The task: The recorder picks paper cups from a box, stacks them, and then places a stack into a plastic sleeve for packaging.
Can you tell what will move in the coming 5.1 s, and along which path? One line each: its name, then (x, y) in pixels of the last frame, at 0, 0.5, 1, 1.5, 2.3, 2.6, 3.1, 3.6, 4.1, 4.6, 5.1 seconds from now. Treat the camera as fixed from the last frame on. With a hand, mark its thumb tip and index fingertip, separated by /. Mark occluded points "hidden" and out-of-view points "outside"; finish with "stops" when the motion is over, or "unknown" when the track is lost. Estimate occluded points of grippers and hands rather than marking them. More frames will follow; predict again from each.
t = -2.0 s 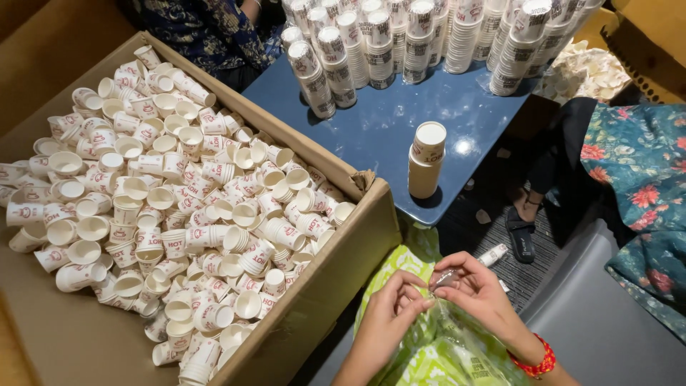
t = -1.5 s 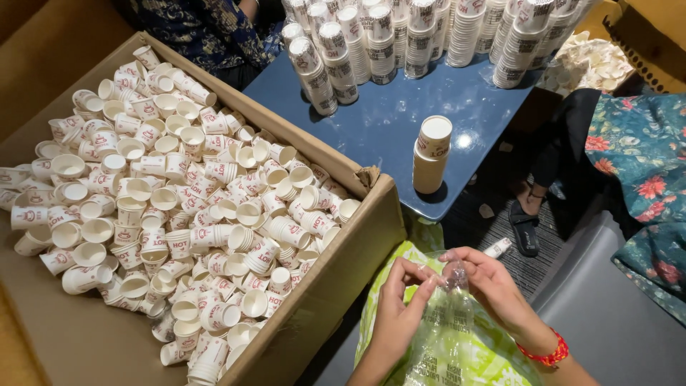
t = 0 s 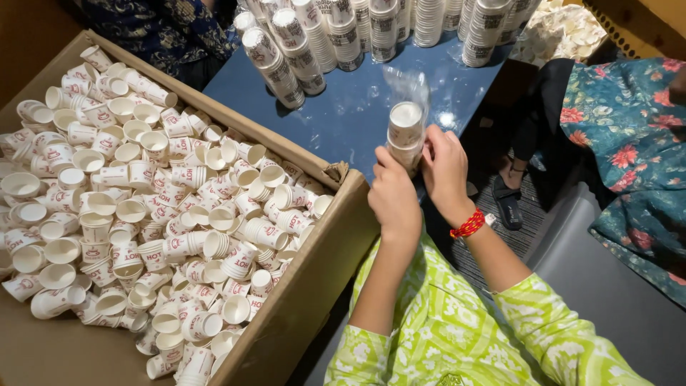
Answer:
tall stack of paper cups: (405, 136) (417, 150) (423, 232) (390, 280) (507, 253) (467, 255) (465, 268) (459, 276) (525, 272) (466, 210) (442, 81)
clear printed plastic sleeve: (406, 120) (420, 142) (423, 238) (388, 284) (509, 256) (468, 256) (465, 269) (458, 283) (525, 273) (466, 211) (442, 81)
left hand: (389, 163)/(386, 159) (397, 185)/(393, 177) (427, 195)/(410, 192) (408, 202)/(395, 196) (437, 204)/(403, 178) (487, 241)/(437, 177) (489, 250)/(472, 203) (471, 231)/(448, 204) (467, 217)/(463, 223) (413, 201)/(420, 196) (436, 243)/(441, 238)
right hand: (423, 145)/(426, 144) (423, 161)/(422, 152) (449, 178)/(440, 184) (450, 238)/(428, 221) (480, 178)/(472, 191) (485, 177)/(487, 179) (483, 179)/(493, 177) (459, 209)/(456, 226) (477, 176)/(471, 190) (424, 222)/(440, 180) (425, 122)/(450, 91)

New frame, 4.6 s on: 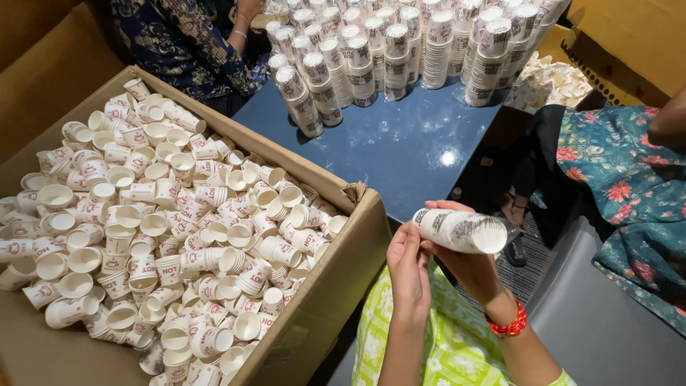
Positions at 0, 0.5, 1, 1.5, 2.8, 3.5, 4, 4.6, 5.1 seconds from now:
tall stack of paper cups: (459, 231) (437, 120) (416, 74) (410, 79) (391, 81) stops
clear printed plastic sleeve: (459, 231) (437, 120) (416, 74) (410, 79) (391, 81) stops
left hand: (411, 226)/(418, 222) (433, 268)/(438, 264) (448, 298)/(450, 294) (395, 304)/(396, 286) (248, 276)/(241, 291) (201, 276)/(185, 272) (241, 331)/(238, 331) (249, 302)/(253, 295) (237, 243)/(239, 239)
right hand: (422, 245)/(436, 207) (422, 157)/(444, 131) (404, 111)/(429, 94) (410, 119)/(427, 97) (413, 124)/(425, 105) (207, 269)/(183, 255) (231, 284)/(236, 263) (252, 290)/(229, 281) (247, 238)/(240, 228)

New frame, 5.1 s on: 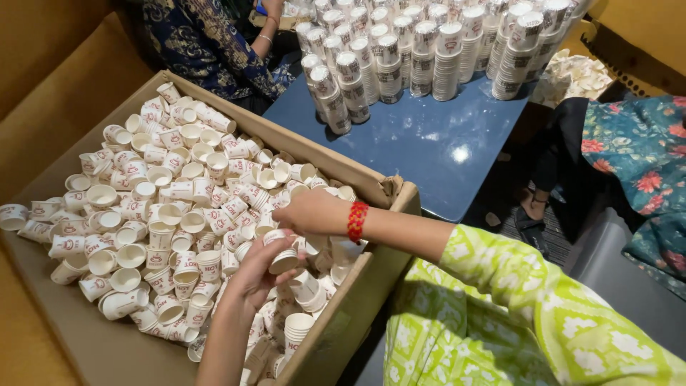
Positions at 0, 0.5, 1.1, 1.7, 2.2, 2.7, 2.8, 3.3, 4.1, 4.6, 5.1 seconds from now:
white paper cup with red print: hidden (342, 172) (457, 179) (450, 179) (446, 192) stops
short bunch of nested paper cups: (282, 253) (321, 240) (348, 247) (369, 214) (392, 224) (404, 240) (401, 241) (400, 236) (408, 242) (417, 254) (431, 264)
white paper cup with red print: hidden (328, 211) (364, 219) (404, 202) (453, 220) (445, 179) (447, 185) stops
left hand: (289, 237)/(288, 233) (310, 212)/(318, 213) (332, 222)/(348, 220) (378, 201)/(386, 202) (424, 237)/(410, 219) (431, 259)/(417, 231) (430, 259)/(417, 233) (429, 253)/(414, 226) (413, 250)/(401, 210) (432, 277)/(424, 230) (436, 283)/(421, 236)
right hand: (295, 232)/(287, 222) (354, 168)/(333, 158) (470, 179)/(461, 160) (444, 190)/(462, 172) (440, 233)/(451, 212) (433, 193)/(455, 162) (446, 194)/(467, 165) (533, 336)/(518, 298) (419, 312)/(414, 260) (427, 278)/(422, 231) (428, 272)/(445, 256)

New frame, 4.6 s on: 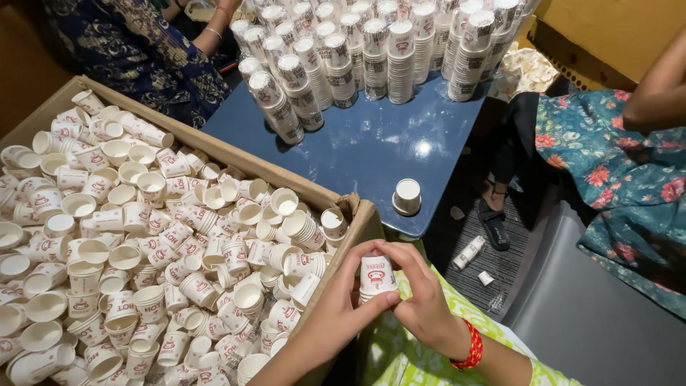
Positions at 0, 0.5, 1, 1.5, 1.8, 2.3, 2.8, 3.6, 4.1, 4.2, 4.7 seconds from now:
short bunch of nested paper cups: (376, 280) (392, 288) (367, 264) (372, 271) (372, 273) (380, 262) (402, 195) (404, 189) hidden hidden hidden
white paper cup with red print: hidden hidden (420, 272) (432, 175) (403, 191) (402, 197) hidden hidden hidden hidden hidden
short bunch of nested paper cups: (303, 228) (303, 228) (303, 228) (303, 228) (303, 228) (303, 228) (308, 238) (421, 282) (403, 272) stops
left hand: (396, 298)/(384, 245) (400, 303)/(382, 253) (370, 270)/(364, 239) (377, 273)/(374, 247) (382, 276)/(377, 252) (380, 279)/(361, 229) (319, 254)/(299, 238) (394, 275)/(413, 276) (380, 261)/(398, 269) stops
right hand: (391, 294)/(382, 246) (392, 287)/(408, 269) (425, 271)/(410, 252) (419, 182)/(433, 157) (392, 205)/(406, 183) (388, 276)/(386, 238) (388, 204)/(406, 173) (408, 299)/(434, 256) (407, 180)/(423, 144) (404, 184)/(416, 148) (403, 295)/(406, 251)

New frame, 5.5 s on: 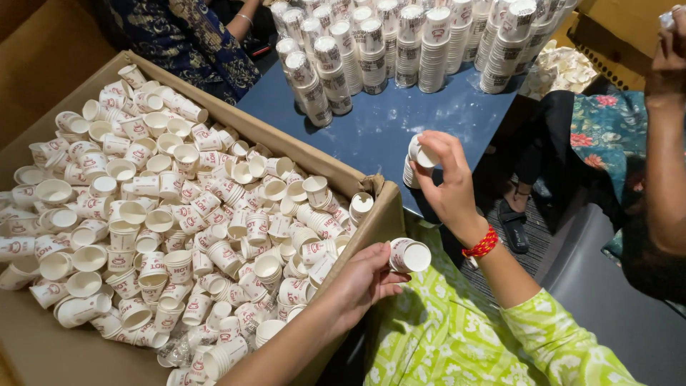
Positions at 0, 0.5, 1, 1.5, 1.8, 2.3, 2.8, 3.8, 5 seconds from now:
short bunch of nested paper cups: (408, 255) (409, 260) (410, 262) (415, 255) (421, 264) (409, 270) (408, 265) (418, 150) (413, 150)
left hand: (387, 245)/(405, 253) (387, 249)/(403, 257) (387, 251)/(404, 260) (388, 248)/(397, 256) (390, 249)/(397, 263) (389, 254)/(399, 267) (388, 259)/(400, 264) (393, 252)/(411, 267) (336, 253)/(324, 209)
right hand: (416, 168)/(421, 140) (412, 161)/(418, 127) (400, 178)/(400, 148) (408, 281)/(419, 232) (398, 273)/(427, 248) (401, 165)/(409, 131) (423, 275)/(435, 223) (403, 153)/(406, 135) (400, 184)/(436, 126)

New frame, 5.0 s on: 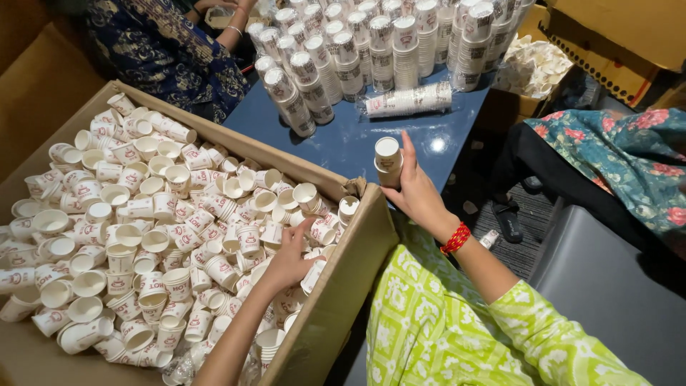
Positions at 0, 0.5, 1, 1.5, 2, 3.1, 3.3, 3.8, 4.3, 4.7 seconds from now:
short stack of nested paper cups: hidden hidden (368, 269) (370, 274) (369, 288) (361, 308) (363, 313) (361, 307) stops
nested paper cups printed HOT: hidden hidden (401, 249) (406, 241) (398, 246) (394, 267) (396, 276) (387, 260) (375, 266) (368, 264)
few nested white paper cups: hidden hidden hidden hidden hidden (431, 201) (383, 148) (384, 162) stops
left hand: (326, 261)/(312, 218) (311, 230)/(303, 215) (353, 242)/(383, 242) (365, 253)/(390, 228) (380, 255)/(388, 236) (380, 251)/(396, 252) (389, 259)/(400, 259) (367, 238)/(393, 264) (360, 234)/(391, 259) (359, 231)/(394, 269)
right hand: (381, 189)/(408, 132) (384, 191)/(409, 132) (401, 268)/(396, 219) (408, 255)/(411, 217) (398, 270)/(404, 220) (404, 229)/(447, 183) (379, 166)/(391, 122) (378, 180)/(381, 148) (377, 297)/(377, 243) (386, 273)/(400, 238)

